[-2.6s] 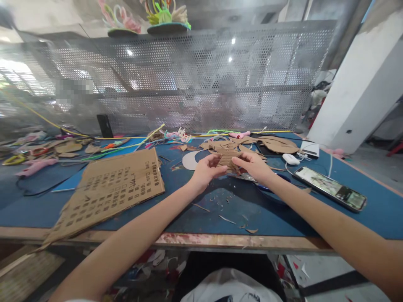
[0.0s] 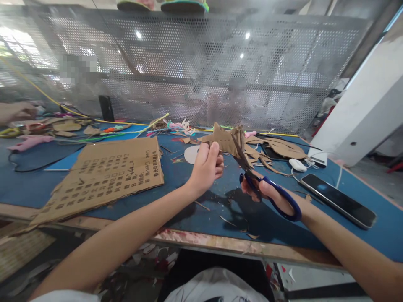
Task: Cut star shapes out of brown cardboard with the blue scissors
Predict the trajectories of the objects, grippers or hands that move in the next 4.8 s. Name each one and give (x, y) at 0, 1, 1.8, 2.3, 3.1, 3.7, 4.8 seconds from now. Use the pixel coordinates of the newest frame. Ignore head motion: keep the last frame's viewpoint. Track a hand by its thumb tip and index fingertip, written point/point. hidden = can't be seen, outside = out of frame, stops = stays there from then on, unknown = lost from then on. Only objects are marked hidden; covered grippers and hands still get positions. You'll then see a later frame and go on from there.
blue-handled scissors: (258, 180) (258, 180) (259, 179) (254, 187) hidden hidden (258, 191)
rough-cut brown cardboard star: (225, 140) (231, 146) (238, 151) (195, 127) (240, 173) (245, 190) (239, 176)
left hand: (223, 138)/(211, 153) (232, 144)/(219, 159) (239, 152)/(224, 165) (197, 126)/(192, 141) (246, 174)/(242, 168) (249, 190)/(246, 181) (239, 178)/(236, 164)
right hand: (257, 183)/(249, 192) (254, 185)/(263, 198) (252, 183)/(260, 194) (245, 189)/(254, 184) (245, 179)/(246, 183) (249, 190)/(253, 189) (293, 133)/(297, 122)

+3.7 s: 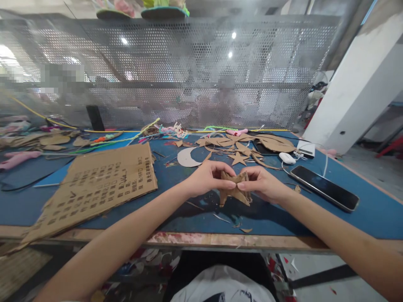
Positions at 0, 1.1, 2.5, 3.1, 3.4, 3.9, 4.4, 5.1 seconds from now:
rough-cut brown cardboard star: (234, 188) (229, 175) (215, 158) (224, 171) (225, 172) (227, 168) (228, 177) (225, 172)
neat brown cardboard star: (238, 158) (238, 158) (243, 145) (229, 166) (229, 168) (229, 165) (229, 174) (226, 170)
left hand: (238, 187)/(235, 180) (229, 176)/(226, 164) (212, 157)/(211, 153) (225, 163)/(226, 159) (226, 165)/(227, 160) (226, 167)/(225, 155) (222, 168)/(226, 164) (230, 161)/(219, 180)
right hand: (237, 187)/(243, 186) (274, 130)/(277, 120) (247, 142)/(247, 146) (231, 160)/(236, 163) (229, 162)/(235, 165) (231, 158)/(234, 159) (230, 168)/(235, 172) (226, 166)/(234, 172)

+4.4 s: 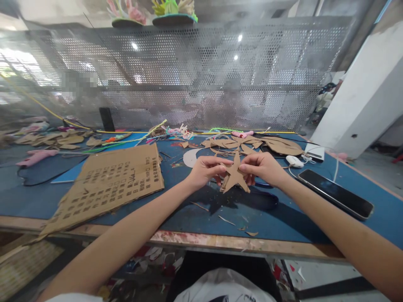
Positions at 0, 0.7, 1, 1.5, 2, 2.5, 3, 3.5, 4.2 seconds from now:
rough-cut brown cardboard star: (234, 178) (231, 173) (231, 172) (229, 176) (231, 167) (226, 158) (226, 156) (226, 154) (233, 162)
neat brown cardboard star: (236, 175) (232, 171) (232, 170) (231, 174) (234, 164) (241, 147) (238, 146) (229, 150) (234, 161)
left hand: (228, 169)/(232, 165) (236, 163)/(225, 181) (231, 159)/(226, 180) (229, 160)/(228, 183) (229, 159)/(229, 175) (226, 158)/(229, 160) (225, 163)/(222, 152) (236, 166)/(235, 158) (235, 165)/(230, 169)
right hand: (236, 169)/(241, 174) (232, 167)/(240, 173) (234, 166)/(241, 175) (234, 171)/(246, 181) (240, 160)/(243, 168) (251, 150)/(252, 143) (247, 151)/(253, 151) (233, 161)/(236, 168) (240, 159)/(240, 152)

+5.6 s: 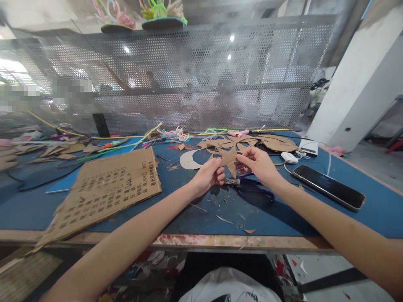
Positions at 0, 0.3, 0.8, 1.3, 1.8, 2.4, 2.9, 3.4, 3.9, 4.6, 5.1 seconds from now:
blue-handled scissors: (248, 185) (248, 185) (248, 185) (248, 185) (241, 186) (243, 162) (237, 174) stops
rough-cut brown cardboard star: (228, 159) (228, 157) (227, 161) (217, 157) (190, 139) (185, 138) (196, 145) (189, 143) (197, 147) (199, 149) (202, 147)
neat brown cardboard star: (229, 159) (229, 157) (227, 160) (217, 156) (190, 138) (185, 138) (196, 145) (189, 143) (197, 147) (199, 148) (202, 147)
left hand: (225, 158)/(220, 166) (225, 158)/(220, 163) (226, 163)/(223, 165) (222, 154)/(218, 169) (191, 135)/(195, 154) (185, 136)/(190, 156) (197, 143)/(199, 162) (191, 142)/(196, 161) (197, 145)/(199, 162) (202, 144)/(200, 163) (201, 142)/(204, 164)
right hand: (234, 156)/(243, 158) (234, 157)/(240, 157) (234, 160)/(236, 166) (236, 162)/(241, 164) (255, 199)/(251, 190) (235, 172)/(238, 170) (240, 186)/(230, 187) (233, 187)/(230, 189) (233, 184)/(234, 190) (232, 184)/(237, 191) (229, 184)/(241, 189)

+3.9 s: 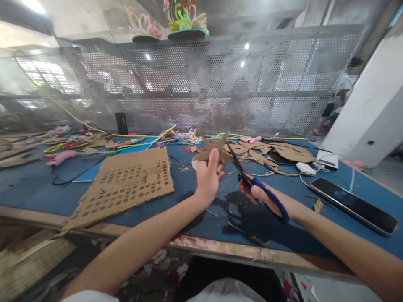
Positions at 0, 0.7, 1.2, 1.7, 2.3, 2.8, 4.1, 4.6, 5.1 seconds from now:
rough-cut brown cardboard star: (215, 150) (216, 152) (219, 150) (223, 146) (218, 142) (219, 144) (223, 147) (224, 153) (226, 153)
neat brown cardboard star: (215, 149) (216, 151) (219, 150) hidden hidden hidden (222, 147) (224, 153) (225, 153)
left hand: (216, 147)/(215, 165) (221, 147)/(216, 166) (219, 145)/(219, 166) (206, 148)/(195, 147) (216, 144)/(210, 150) (217, 145)/(211, 153) (222, 147)/(217, 153) (228, 149)/(227, 172) (226, 147)/(227, 173)

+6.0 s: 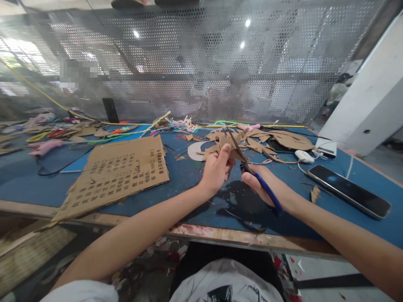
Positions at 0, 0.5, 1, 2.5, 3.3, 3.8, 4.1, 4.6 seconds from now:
blue-handled scissors: (251, 173) (249, 169) (261, 176) (259, 170) (264, 174) stops
rough-cut brown cardboard star: (227, 146) (218, 139) (233, 146) (236, 149) (237, 157) (238, 165) (239, 169) (237, 183)
neat brown cardboard star: (226, 146) (217, 139) (232, 145) hidden (211, 153) stops
left hand: (231, 141)/(229, 168) (219, 132)/(218, 157) (237, 145)/(225, 164) (234, 149)/(227, 158) (247, 165)/(239, 160) (244, 165)/(241, 165) (244, 171)/(241, 173) (241, 169)/(236, 175)
right hand: (240, 173)/(250, 185) (235, 170)/(247, 181) (245, 158)/(242, 155) (263, 178)/(266, 176) (245, 157)/(249, 161) (245, 163)/(246, 167) (247, 168)/(248, 173) (246, 172)/(248, 180)

